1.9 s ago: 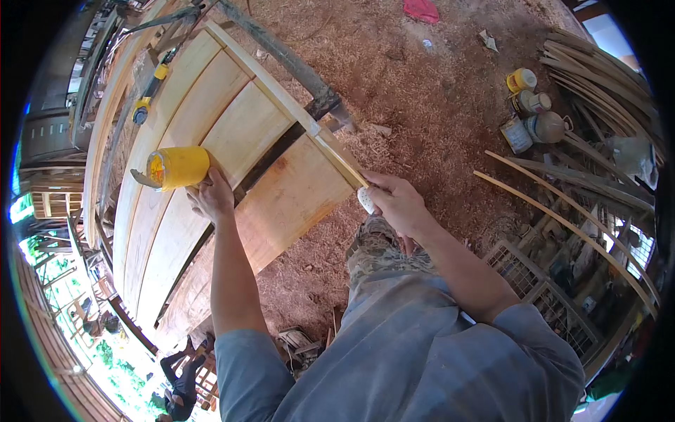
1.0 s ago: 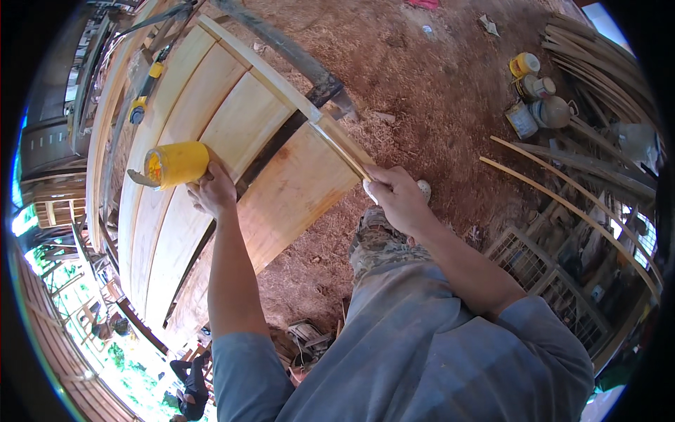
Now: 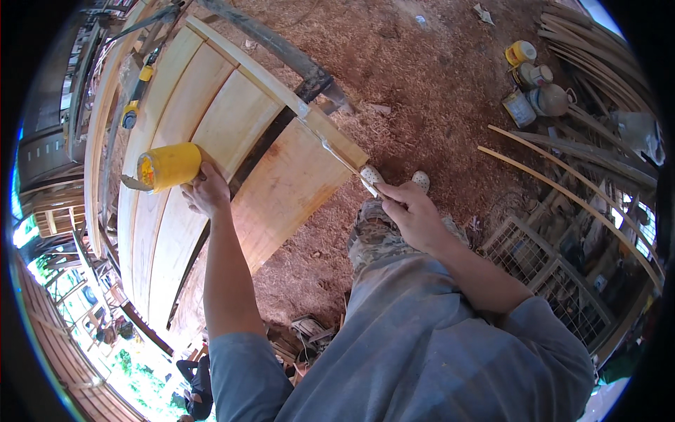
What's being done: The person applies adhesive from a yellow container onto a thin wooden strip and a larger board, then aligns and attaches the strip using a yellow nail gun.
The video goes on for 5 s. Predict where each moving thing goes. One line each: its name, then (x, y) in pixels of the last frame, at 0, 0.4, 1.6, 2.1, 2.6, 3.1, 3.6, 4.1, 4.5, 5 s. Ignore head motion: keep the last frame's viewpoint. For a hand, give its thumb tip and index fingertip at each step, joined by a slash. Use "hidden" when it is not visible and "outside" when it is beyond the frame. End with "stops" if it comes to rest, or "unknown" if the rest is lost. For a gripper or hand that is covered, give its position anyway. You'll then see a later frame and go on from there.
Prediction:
flat wooden glue applicator stick: (373, 191) (387, 200) (411, 201) (402, 202) (387, 198) (382, 198) (380, 198) (412, 106) (354, 39) (331, 38)
right hand: (385, 201)/(378, 184) (395, 213)/(388, 194) (422, 207)/(409, 195) (411, 212)/(404, 197) (400, 205)/(392, 189) (391, 209)/(383, 190) (391, 202)/(380, 180) (417, 105)/(399, 98) (356, 37)/(338, 42) (338, 36)/(322, 41)

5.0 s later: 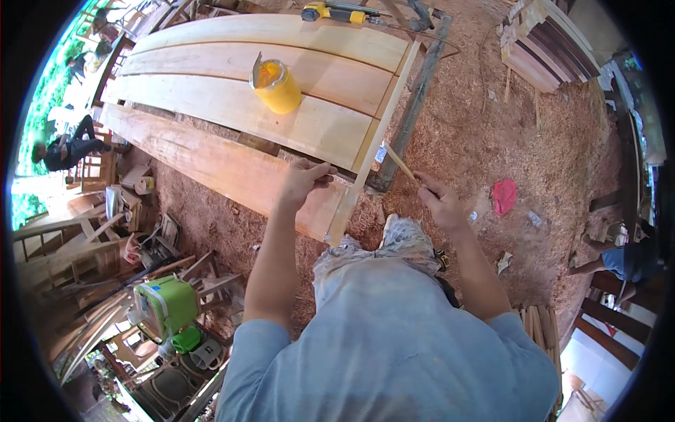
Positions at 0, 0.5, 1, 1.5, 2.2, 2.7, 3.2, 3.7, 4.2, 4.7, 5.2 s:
flat wooden glue applicator stick: (418, 184) (405, 183) (412, 191) (420, 152) (422, 158) (422, 165) (427, 127) (420, 171) (417, 155) (411, 190) (416, 155)
left hand: (326, 162)/(329, 166) (345, 175)/(347, 179) (350, 176)/(347, 178) (337, 172)/(346, 179) (256, 159)/(261, 160) (261, 159)/(258, 166) (263, 158)/(259, 166) stops
right hand: (420, 190)/(414, 176) (405, 190)/(400, 171) (421, 191)/(410, 179) (424, 155)/(418, 145) (422, 158)/(416, 149) (425, 163)/(418, 156) (424, 129)/(418, 120) (418, 172)/(411, 163) (414, 156)/(407, 145) (410, 190)/(404, 180) (414, 156)/(410, 146)

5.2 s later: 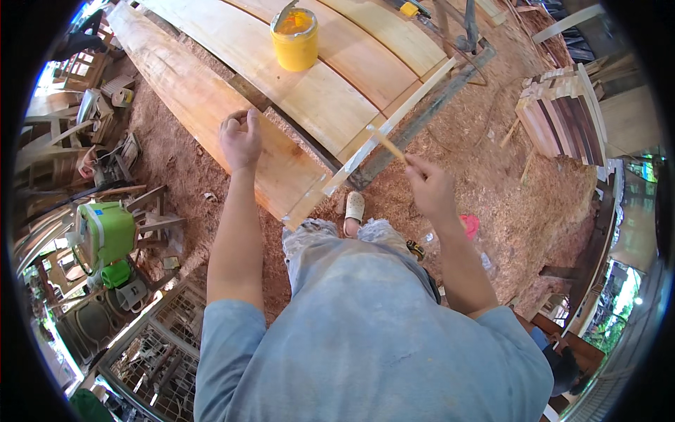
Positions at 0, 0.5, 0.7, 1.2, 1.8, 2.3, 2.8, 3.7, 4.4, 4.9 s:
flat wooden glue applicator stick: (410, 165) (392, 191) (405, 178) (382, 210) (382, 229) (385, 223) (397, 194) (420, 156) (318, 11) outside
long thin wooden strip: (394, 119) (394, 119) (394, 119) (394, 119) (394, 119) (394, 119) (394, 119) (394, 119) (370, 148) (383, 134)
left hand: (254, 108)/(249, 116) (253, 108)/(249, 117) (253, 108)/(248, 117) (253, 109)/(248, 117) (258, 108)/(254, 115) (258, 107)/(255, 114) (260, 105)/(255, 113) (259, 139)/(253, 130) (327, 218)/(306, 204) (333, 209)/(314, 203)
right hand: (408, 166)/(408, 154) (387, 191)/(383, 176) (398, 176)/(396, 163) (380, 211)/(378, 195) (382, 219)/(371, 218) (386, 228)/(383, 212) (392, 195)/(392, 180) (419, 164)/(414, 156) (317, 11)/(316, 8) (433, 51)/(432, 46)

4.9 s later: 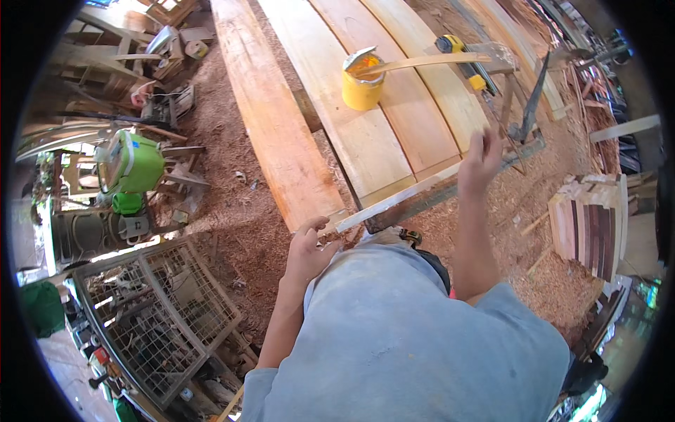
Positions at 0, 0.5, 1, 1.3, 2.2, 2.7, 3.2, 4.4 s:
long thin wooden strip: (406, 193) (425, 189) (421, 199) (416, 199) (418, 188) (406, 194) stops
left hand: (338, 241)/(325, 230) (335, 240)/(324, 235) (328, 256)/(316, 261) (324, 256)/(318, 253) (300, 238)/(297, 249) (297, 242)/(291, 254) (292, 247)/(288, 257) (294, 245)/(291, 248)
right hand: (478, 132)/(480, 127) (489, 161)/(474, 157) (509, 153)/(502, 148) (502, 140)/(499, 139) (460, 157)/(470, 146) (422, 190)/(420, 177) (414, 195)/(413, 183) (416, 195)/(415, 183)

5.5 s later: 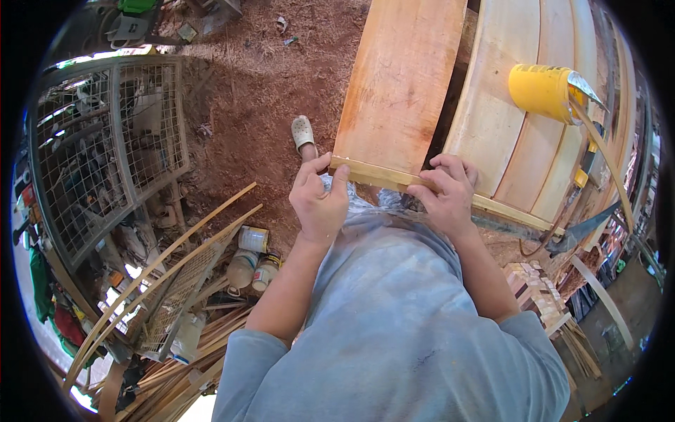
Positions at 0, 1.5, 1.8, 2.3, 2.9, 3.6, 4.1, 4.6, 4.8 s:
long thin wooden strip: (459, 194) (446, 190) (442, 190) (463, 194) (459, 200) (445, 196) stops
left hand: (342, 164)/(330, 159) (372, 162)/(357, 147) (366, 167)/(349, 148) (362, 157)/(351, 143) (361, 171)/(355, 159) (372, 172)/(362, 163) (356, 167)/(343, 162) (351, 166)/(341, 160) (350, 164)/(340, 159)
right hand: (414, 186)/(424, 178) (410, 180)/(427, 144) (410, 179)/(433, 140) (405, 176)/(434, 133) (397, 189)/(425, 148) (377, 179)/(398, 134) (380, 178)/(406, 137) (407, 186)/(432, 177) (404, 186)/(429, 180)

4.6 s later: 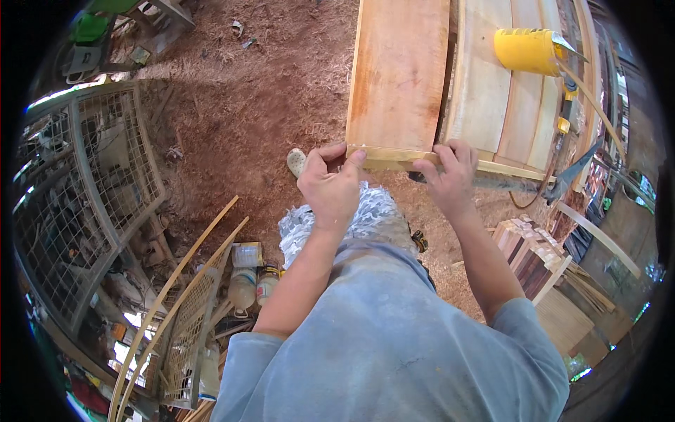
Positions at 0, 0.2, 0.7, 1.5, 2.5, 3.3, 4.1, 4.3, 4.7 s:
long thin wooden strip: (456, 162) (455, 163) (473, 162) (472, 154) (467, 161) (475, 161) (475, 150) (471, 150) (455, 146)
left hand: (357, 149)/(344, 146) (356, 148)/(343, 145) (344, 140)/(339, 137) (327, 131)/(326, 134) (310, 143)/(308, 142) (296, 142)/(290, 151) (289, 128)/(278, 135) (296, 125)/(287, 132) (302, 130)/(291, 135)
right hand: (415, 160)/(437, 147) (412, 161)/(433, 151) (412, 154)/(445, 142) (486, 160)/(477, 135) (483, 155)/(476, 128) (512, 171)/(509, 150) (507, 161)/(504, 149) (509, 161)/(503, 152) (536, 182)/(532, 185)

